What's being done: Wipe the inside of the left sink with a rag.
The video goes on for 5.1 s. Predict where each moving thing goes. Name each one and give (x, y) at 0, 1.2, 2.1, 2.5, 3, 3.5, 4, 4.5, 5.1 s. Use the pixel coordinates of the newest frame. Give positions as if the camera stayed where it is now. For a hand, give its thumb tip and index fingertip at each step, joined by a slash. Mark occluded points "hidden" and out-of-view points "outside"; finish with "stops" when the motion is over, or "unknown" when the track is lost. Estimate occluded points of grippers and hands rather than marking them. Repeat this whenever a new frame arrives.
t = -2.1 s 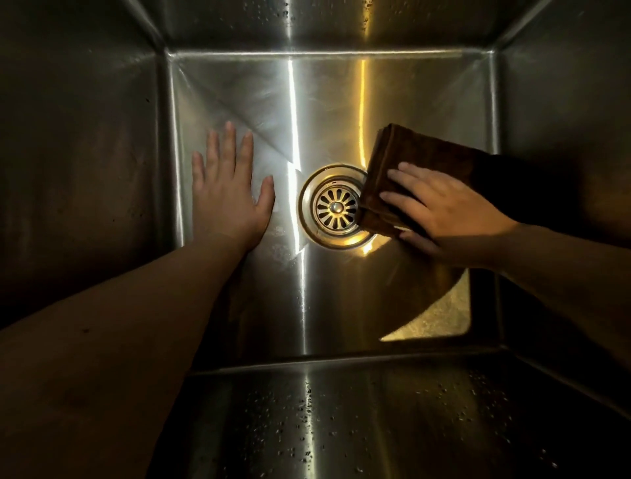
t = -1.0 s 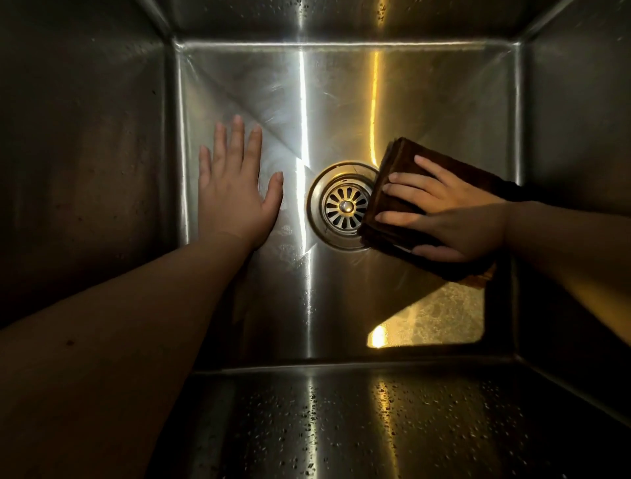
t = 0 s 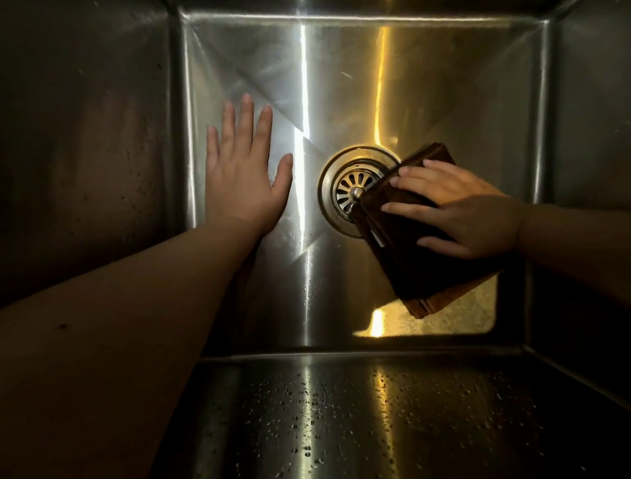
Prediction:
dark brown folded rag: (430, 231) (337, 256) (335, 244) (320, 216) (322, 204) (320, 160) (342, 145) (391, 144) (390, 144)
left hand: (284, 153)/(262, 103) (282, 153)/(261, 104) (330, 203)/(313, 143) (320, 247)/(340, 204) (341, 203)/(299, 160) (347, 179)/(331, 109) (355, 168)/(363, 102) (372, 169)/(433, 140) (283, 189)/(273, 137)
right hand: (406, 230)/(382, 193) (344, 278)/(325, 225) (435, 175)/(471, 126) (432, 174)/(471, 132) (441, 173)/(476, 129) (441, 174)/(476, 130) (439, 173)/(475, 130) (439, 171)/(475, 131) (375, 173)/(342, 155)

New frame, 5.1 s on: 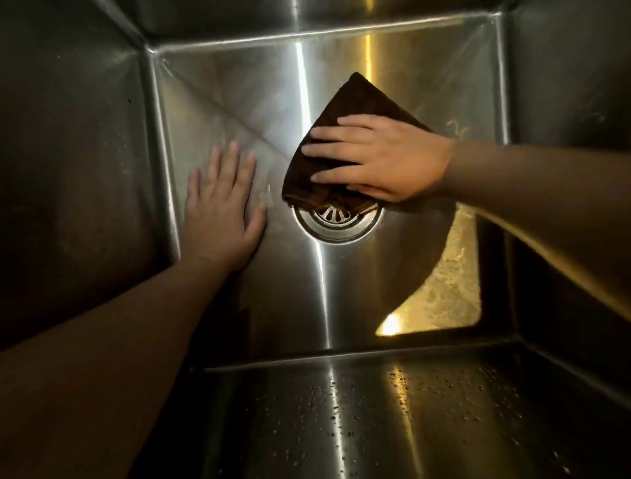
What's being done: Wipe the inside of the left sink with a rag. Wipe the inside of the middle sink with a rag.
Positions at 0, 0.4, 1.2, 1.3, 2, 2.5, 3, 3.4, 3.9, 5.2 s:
dark brown folded rag: (357, 150) (351, 148) (379, 186) (384, 197) (386, 233) (446, 121) (251, 140) (251, 141) (223, 252) (233, 277)
left hand: (261, 202)/(247, 154) (260, 202)/(248, 154) (259, 202)/(247, 153) (259, 202)/(247, 153) (260, 201)/(247, 151) (258, 199)/(246, 151) (215, 185)/(180, 133) (289, 141)/(261, 92) (262, 263)/(228, 206) (217, 283)/(207, 222)
right hand: (346, 179)/(312, 165) (350, 179)/(313, 160) (360, 212)/(357, 183) (358, 221)/(361, 192) (364, 249)/(379, 202) (420, 124)/(466, 87) (232, 150)/(235, 101) (359, 120)/(358, 72) (384, 122)/(378, 77) (293, 323)/(234, 217)

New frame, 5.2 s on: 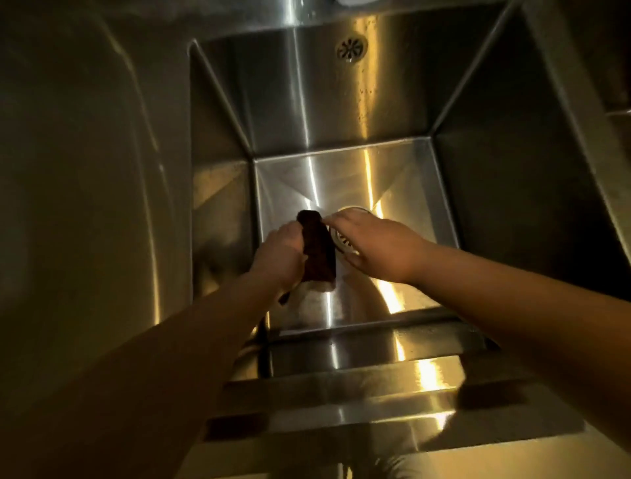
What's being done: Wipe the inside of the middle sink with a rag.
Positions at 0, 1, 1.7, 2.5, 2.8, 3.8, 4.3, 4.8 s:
dark brown folded rag: (311, 252) outside outside outside outside (527, 178) (515, 181) (491, 153)
left hand: (305, 253)/(300, 228) outside outside outside outside (499, 162)/(498, 152) (532, 194)/(510, 171) (504, 163)/(485, 142)

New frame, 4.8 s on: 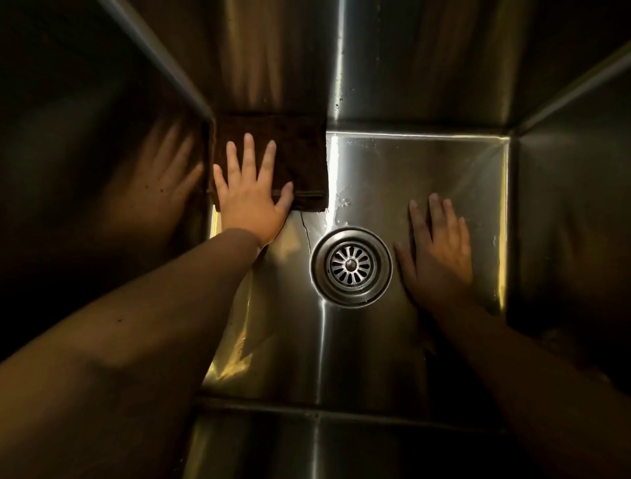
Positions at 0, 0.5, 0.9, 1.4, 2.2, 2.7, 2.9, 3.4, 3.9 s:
dark brown folded rag: (270, 165) (272, 225) (275, 164) (288, 198) (339, 197) (361, 185) (396, 171) (397, 174) (436, 216)
left hand: (286, 184)/(267, 145) (293, 248)/(272, 212) (293, 189)/(276, 151) (317, 197)/(294, 159) (364, 210)/(349, 165) (393, 194)/(374, 151) (425, 177)/(410, 137) (292, 200)/(273, 165) (291, 202)/(272, 165)
right hand: (399, 238)/(417, 201) (399, 238)/(417, 201) (399, 239)/(418, 199) (400, 238)/(420, 199) (397, 239)/(421, 198) (405, 236)/(436, 197) (432, 220)/(472, 189) (349, 180)/(373, 138) (386, 223)/(409, 181)

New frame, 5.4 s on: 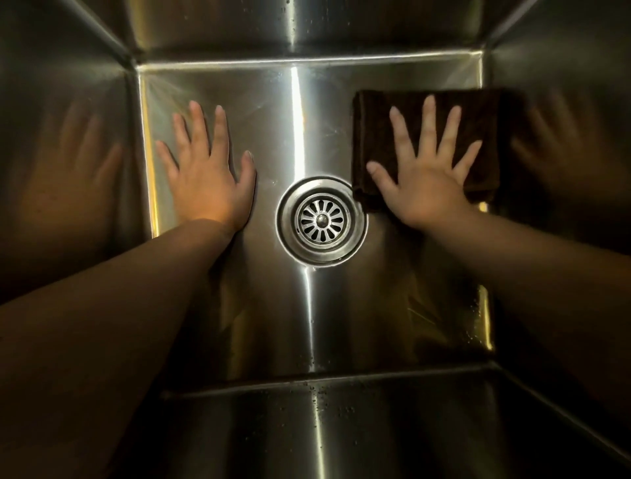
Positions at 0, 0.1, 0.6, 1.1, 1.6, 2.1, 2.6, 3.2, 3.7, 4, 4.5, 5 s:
dark brown folded rag: (428, 148) (428, 197) (425, 230) (419, 313) (420, 254) (430, 328) (345, 332) (292, 331) (275, 332) (272, 332) (235, 263) (215, 179)
left hand: (245, 152)/(216, 108) (244, 153)/(215, 108) (244, 154)/(216, 108) (243, 152)/(215, 107) (243, 151)/(215, 106) (244, 151)/(216, 105) (242, 151)/(213, 107) (243, 151)/(214, 107) (253, 167)/(223, 119) (314, 366)/(348, 330) (268, 289)/(294, 247) (258, 195)/(252, 144)
right hand: (371, 163)/(397, 108) (369, 212)/(397, 158) (392, 244)/(362, 208) (384, 327)/(351, 291) (385, 266)/(359, 224) (391, 348)/(358, 311) (338, 356)/(296, 332) (297, 354)/(252, 330) (381, 208)/(407, 153) (385, 211)/(412, 164) stops

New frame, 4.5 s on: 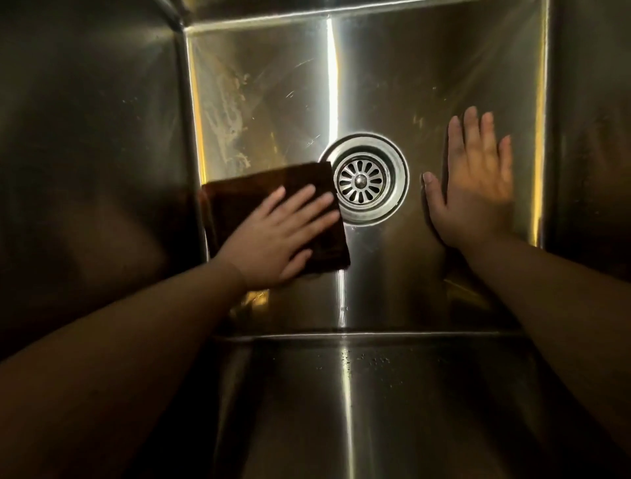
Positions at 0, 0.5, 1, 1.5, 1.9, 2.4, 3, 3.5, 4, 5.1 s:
dark brown folded rag: (276, 222) (257, 141) (257, 237) (257, 300) (264, 242) (257, 99) (249, 153) (241, 89) (351, 75) (415, 70)
left hand: (307, 247)/(333, 206) (299, 154)/(293, 103) (279, 232)/(295, 200) (285, 317)/(301, 276) (291, 248)/(294, 196) (282, 76)/(261, 25) (270, 127)/(230, 87) (255, 62)/(218, 19) (382, 57)/(347, 2) (273, 137)/(252, 88)
right hand: (428, 171)/(461, 118) (429, 170)/(463, 116) (432, 168)/(464, 117) (431, 168)/(461, 117) (430, 170)/(461, 118) (430, 170)/(460, 118) (430, 172)/(457, 120) (431, 170)/(457, 120) (432, 169)/(459, 119) (353, 84)/(375, 26)

